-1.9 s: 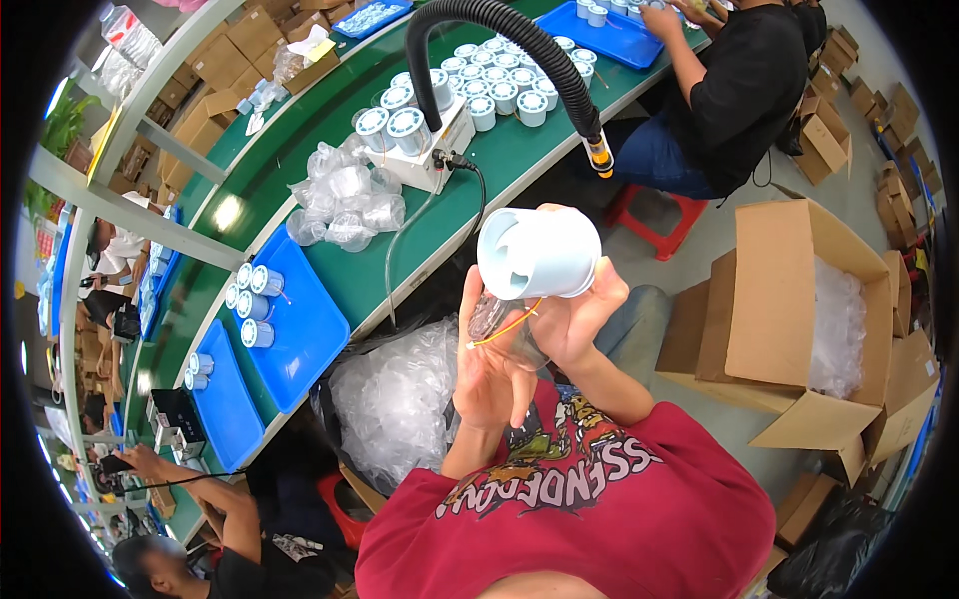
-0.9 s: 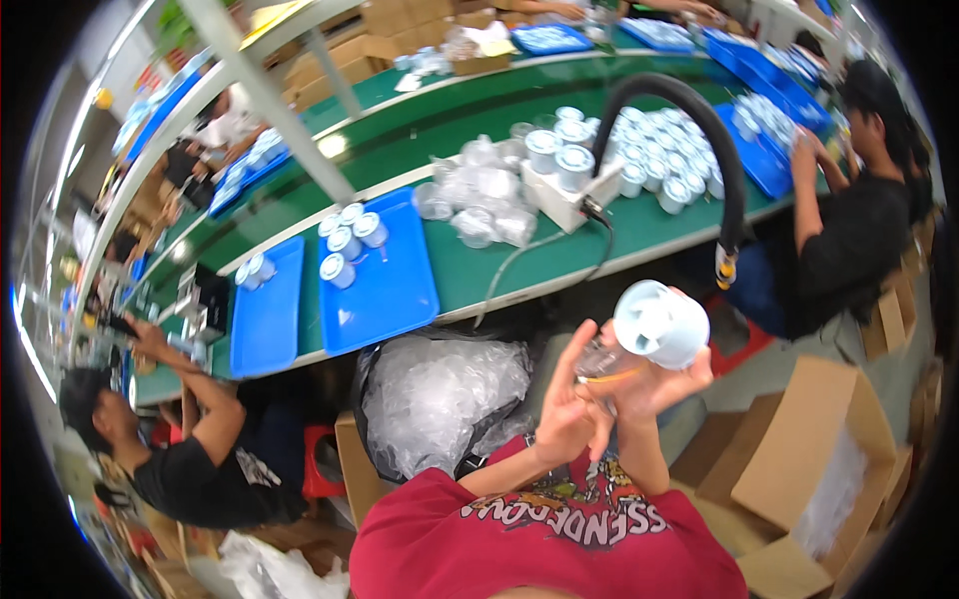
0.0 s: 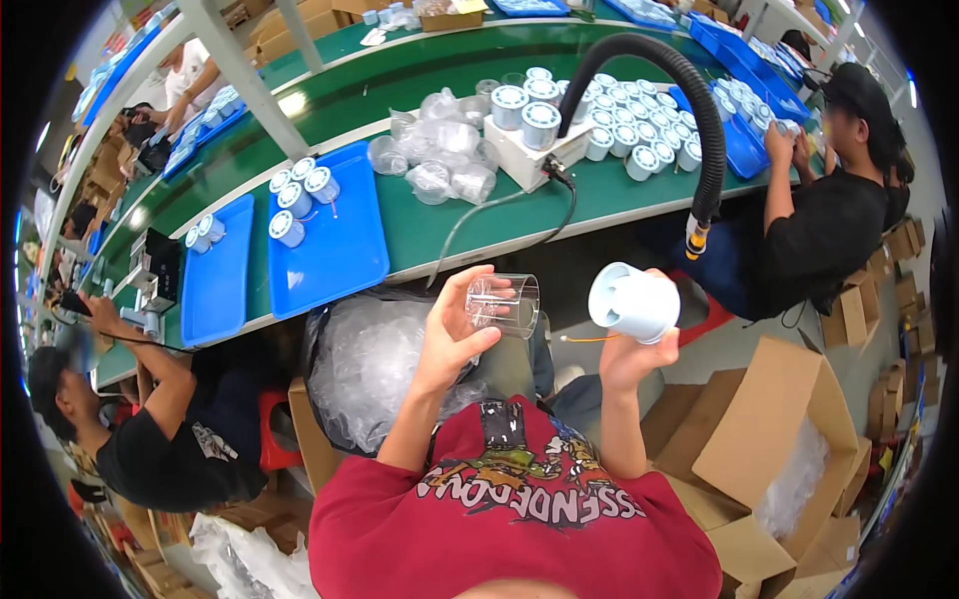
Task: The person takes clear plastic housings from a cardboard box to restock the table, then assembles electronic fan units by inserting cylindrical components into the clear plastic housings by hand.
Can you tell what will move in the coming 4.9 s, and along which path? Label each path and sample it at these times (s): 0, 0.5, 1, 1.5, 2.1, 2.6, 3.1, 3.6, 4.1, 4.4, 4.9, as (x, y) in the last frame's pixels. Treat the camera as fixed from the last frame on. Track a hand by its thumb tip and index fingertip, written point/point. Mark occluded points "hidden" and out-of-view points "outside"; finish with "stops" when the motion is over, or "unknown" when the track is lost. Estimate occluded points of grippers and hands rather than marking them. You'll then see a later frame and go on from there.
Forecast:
light blue cylindrical fan unit: (634, 302) (595, 333) (561, 305) (555, 316) (559, 327) (585, 336) (597, 340) (594, 343) (312, 242) (317, 201) (317, 201)
clear plastic housing: (503, 304) (551, 324) (549, 307) (547, 318) (551, 327) (577, 336) (592, 337) (591, 340) (313, 245) (318, 204) (318, 204)
clear plastic housing: (472, 184) (472, 184) (472, 184) (472, 184) (472, 184) (472, 184) (472, 184) (472, 184) (472, 184) (471, 184) (443, 254)
small clear plastic bag: (472, 184) (472, 184) (472, 184) (472, 184) (472, 184) (472, 184) (472, 184) (472, 184) (472, 184) (469, 184) (437, 252)
left hand: (504, 335)/(490, 267) (550, 368)/(541, 283) (543, 327)/(541, 284) (522, 287)/(551, 299) (530, 292)/(551, 319) (573, 374)/(558, 294) (576, 378)/(569, 302) (572, 382)/(558, 314) (302, 242)/(300, 251) (326, 219)/(310, 224) (417, 260)/(444, 241)
right hand: (677, 330)/(648, 272) (616, 373)/(613, 300) (586, 339)/(580, 266) (577, 352)/(564, 278) (577, 365)/(574, 294) (595, 363)/(602, 278) (656, 343)/(659, 281) (653, 318)/(587, 301) (535, 270)/(526, 255) (470, 196)/(470, 167) (442, 246)/(438, 222)

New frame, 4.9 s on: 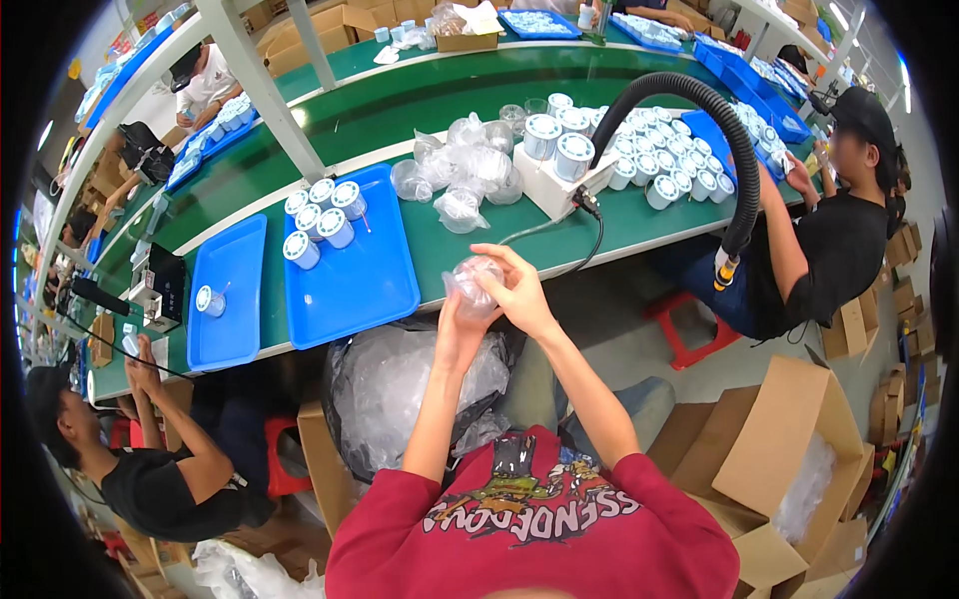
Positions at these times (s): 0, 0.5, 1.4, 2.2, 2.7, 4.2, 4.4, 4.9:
clear plastic housing: (477, 285) (393, 386) (433, 361) (447, 356) (478, 369) (557, 334) (582, 323) (602, 350)
small clear plastic bag: (470, 282) (397, 375) hidden hidden hidden hidden hidden hidden
light blue cylindrical fan unit: (662, 192) (662, 192) (662, 192) (662, 192) (662, 190) (681, 289) (645, 340) (644, 358)
left hand: (449, 289)/(473, 270) (361, 381)/(393, 361) (450, 351)/(436, 336) (453, 341)/(435, 332) (474, 352)/(478, 348) (554, 344)/(552, 322) (587, 350)/(572, 292) (595, 383)/(603, 314)
right hand: (477, 277)/(472, 251) (402, 344)/(394, 337) (833, 564)/(845, 554) (740, 445)/(724, 433) (646, 193)/(670, 186) (692, 291)/(691, 285) (631, 359)/(647, 319) (641, 384)/(653, 337)

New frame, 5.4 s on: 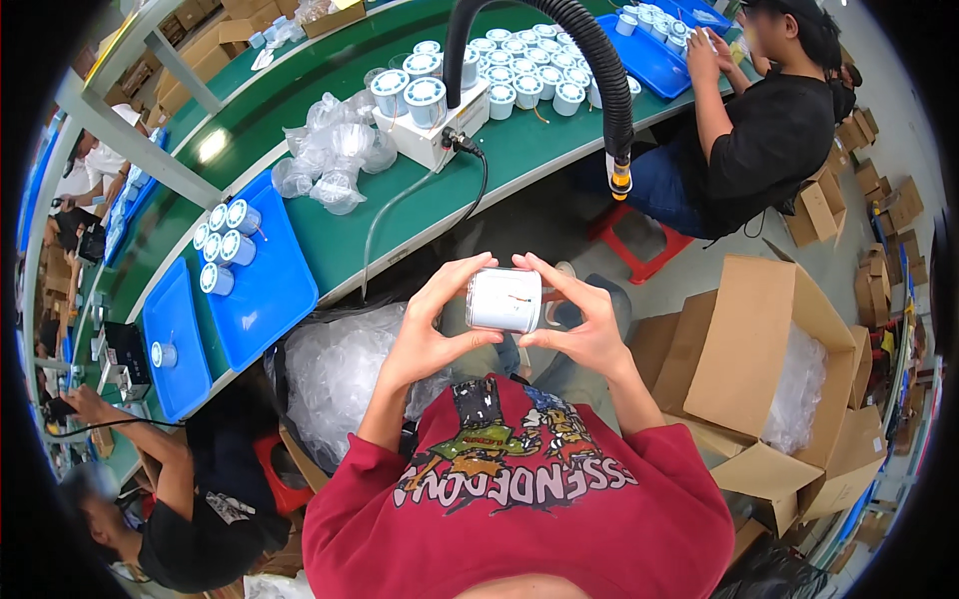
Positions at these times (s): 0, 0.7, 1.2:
clear plastic housing: (499, 299) (498, 274) (510, 302)
light blue cylindrical fan unit: (506, 299) (499, 277) (513, 306)
left hand: (502, 340)/(489, 256) (514, 324)/(472, 247) (520, 347)/(472, 271)
right hand: (522, 345)/(530, 253) (552, 329)/(534, 303) (596, 292)/(566, 278)

